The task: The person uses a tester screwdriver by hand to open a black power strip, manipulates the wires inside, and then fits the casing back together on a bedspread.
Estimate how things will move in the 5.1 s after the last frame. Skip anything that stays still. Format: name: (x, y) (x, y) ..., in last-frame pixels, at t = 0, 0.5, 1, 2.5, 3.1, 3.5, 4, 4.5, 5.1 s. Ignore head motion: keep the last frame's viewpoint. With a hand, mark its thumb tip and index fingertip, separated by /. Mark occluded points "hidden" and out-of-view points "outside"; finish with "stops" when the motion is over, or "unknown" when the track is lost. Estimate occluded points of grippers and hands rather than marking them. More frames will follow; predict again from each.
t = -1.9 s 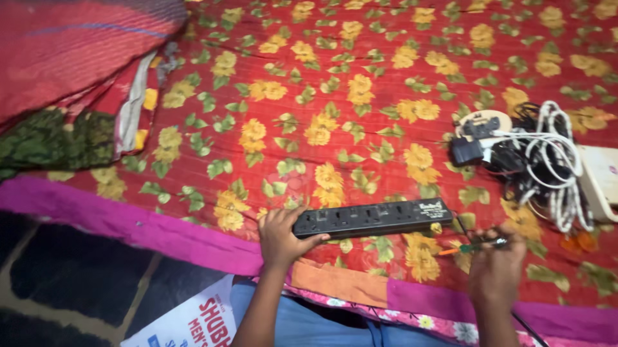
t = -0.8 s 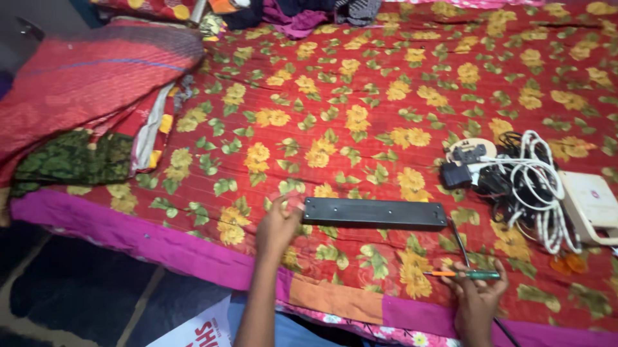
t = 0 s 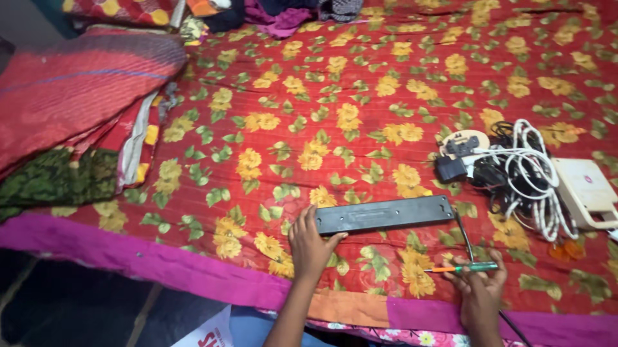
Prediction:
black power strip: (384, 214) (368, 210) (368, 213) (368, 213) (368, 213) (368, 213) (368, 213) (368, 213) (372, 220)
green and orange tester screwdriver: (462, 269) (461, 270) (452, 264) (375, 237) (380, 241) (386, 239) (392, 250) (400, 247) (401, 246)
left hand: (346, 234)/(312, 205) (309, 224)/(296, 215) (381, 262)/(373, 240) (354, 240)/(353, 235) (359, 246)/(356, 242) (362, 243)/(362, 239) (363, 244)/(367, 241) (389, 228)/(373, 191) (383, 232)/(364, 200)
right hand: (468, 269)/(491, 253) (468, 272)/(491, 253) (462, 266)/(483, 251) (530, 173)/(548, 162) (507, 181)/(530, 166) (403, 258)/(400, 258) (416, 254)/(405, 251) (422, 257)/(416, 251) (408, 266)/(413, 252)

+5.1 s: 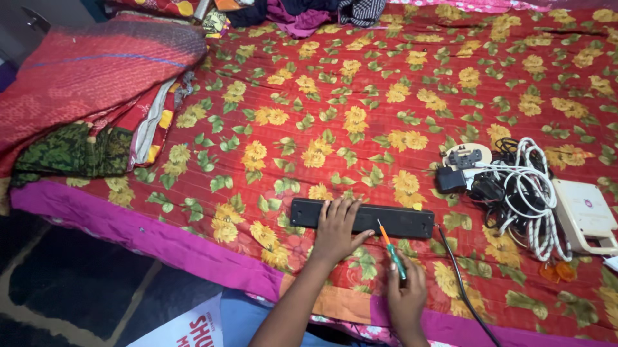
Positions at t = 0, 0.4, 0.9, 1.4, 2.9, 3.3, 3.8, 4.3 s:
green and orange tester screwdriver: (390, 248) (388, 248) (390, 233) hidden (389, 223) stops
right hand: (395, 268)/(401, 254) (390, 266)/(397, 251) (391, 241)/(399, 234) (388, 227)/(389, 225) (386, 225)/(402, 226) (394, 224)/(406, 231) (392, 226)/(403, 232) (389, 225)/(401, 228)

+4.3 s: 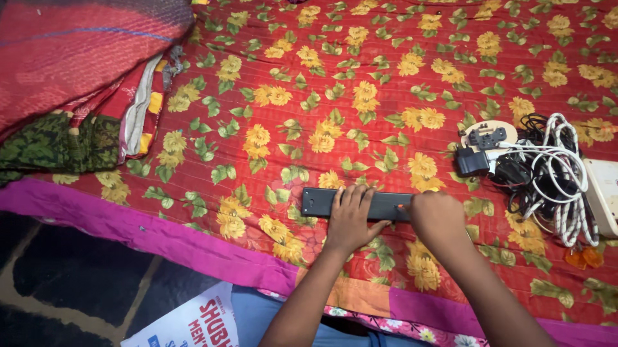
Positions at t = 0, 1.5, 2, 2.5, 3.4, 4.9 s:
black power strip: (376, 205) (376, 203) (375, 203) (361, 228) (360, 232) (358, 233)
green and orange tester screwdriver: (407, 208) (404, 206) (428, 250) (451, 292) (463, 251) (461, 256)
left hand: (389, 222)/(371, 186) (390, 220)/(371, 184) (388, 220)/(371, 185) (375, 249)/(357, 211) (423, 253)/(413, 212) (420, 254)/(410, 214)
right hand: (408, 208)/(421, 212) (416, 217)/(418, 218) (413, 214)/(412, 208) (458, 303)/(456, 285) (467, 257)/(487, 242) (476, 259)/(490, 246)

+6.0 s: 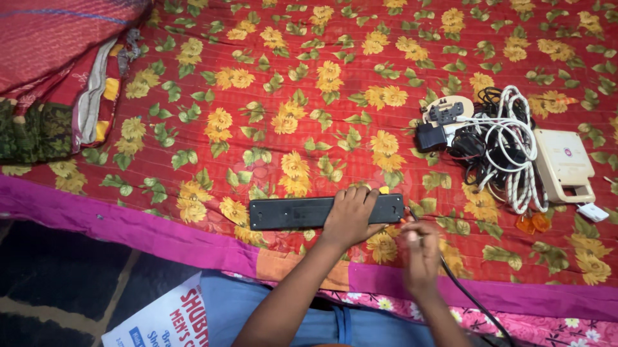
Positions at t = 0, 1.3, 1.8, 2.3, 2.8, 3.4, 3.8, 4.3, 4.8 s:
right hand: (413, 234)/(409, 227) (446, 225)/(438, 220) (427, 237)/(431, 229) (422, 231)/(433, 238) (418, 234)/(429, 236) (420, 248)/(416, 235) (416, 237)/(433, 240) (422, 226)/(429, 230) (425, 231)/(427, 231)

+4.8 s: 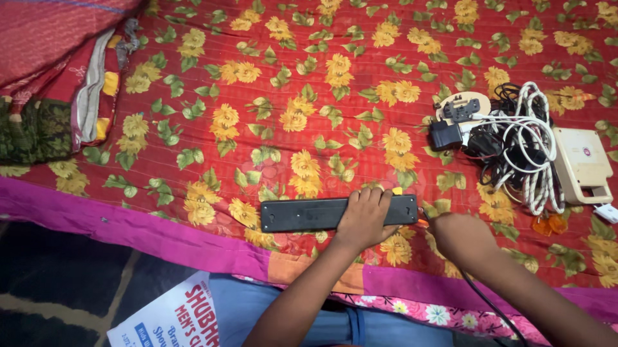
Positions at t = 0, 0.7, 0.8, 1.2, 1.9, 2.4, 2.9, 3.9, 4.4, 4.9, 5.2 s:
left hand: (397, 228)/(386, 190) (398, 227)/(386, 190) (398, 227)/(386, 191) (398, 227)/(387, 190) (399, 227)/(387, 193) (399, 227)/(388, 193) (399, 226)/(387, 193) (398, 229)/(386, 193) (398, 230)/(386, 192) (409, 217)/(420, 194) (417, 214)/(414, 204)
right hand: (437, 232)/(438, 232) (441, 249)/(426, 227) (440, 245)/(434, 227) (430, 241)/(427, 227) (432, 239)/(430, 234) (428, 240)/(431, 238) (430, 233)/(436, 238) (435, 234)/(437, 231) (433, 238)/(434, 230) (433, 219)/(421, 206) (430, 216)/(421, 191)

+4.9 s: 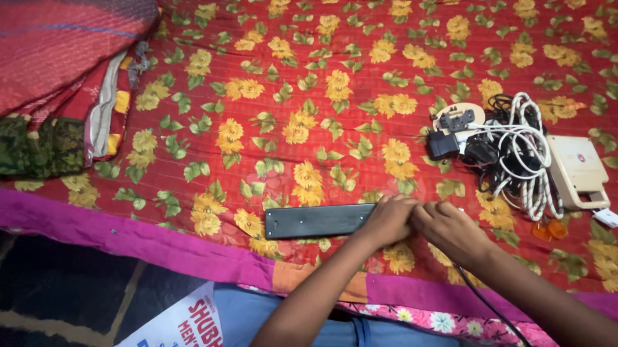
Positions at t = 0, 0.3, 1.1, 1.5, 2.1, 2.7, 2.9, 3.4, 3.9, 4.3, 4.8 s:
left hand: (412, 225)/(422, 203) (420, 222)/(417, 212) (420, 222)/(419, 213) (420, 220)/(414, 213) (419, 217)/(417, 210) (417, 218)/(417, 208) (417, 221)/(418, 211) (420, 221)/(419, 207) (417, 221)/(417, 208) (418, 220)/(416, 205) (391, 189)/(400, 178)
right hand: (436, 227)/(424, 214) (433, 223)/(423, 198) (442, 207)/(435, 198) (437, 192)/(446, 191) (434, 193)/(436, 182) (430, 197)/(434, 184) (430, 197)/(438, 188) (429, 198)/(434, 191) (431, 195)/(435, 185) (428, 196)/(431, 188) (440, 199)/(441, 185)

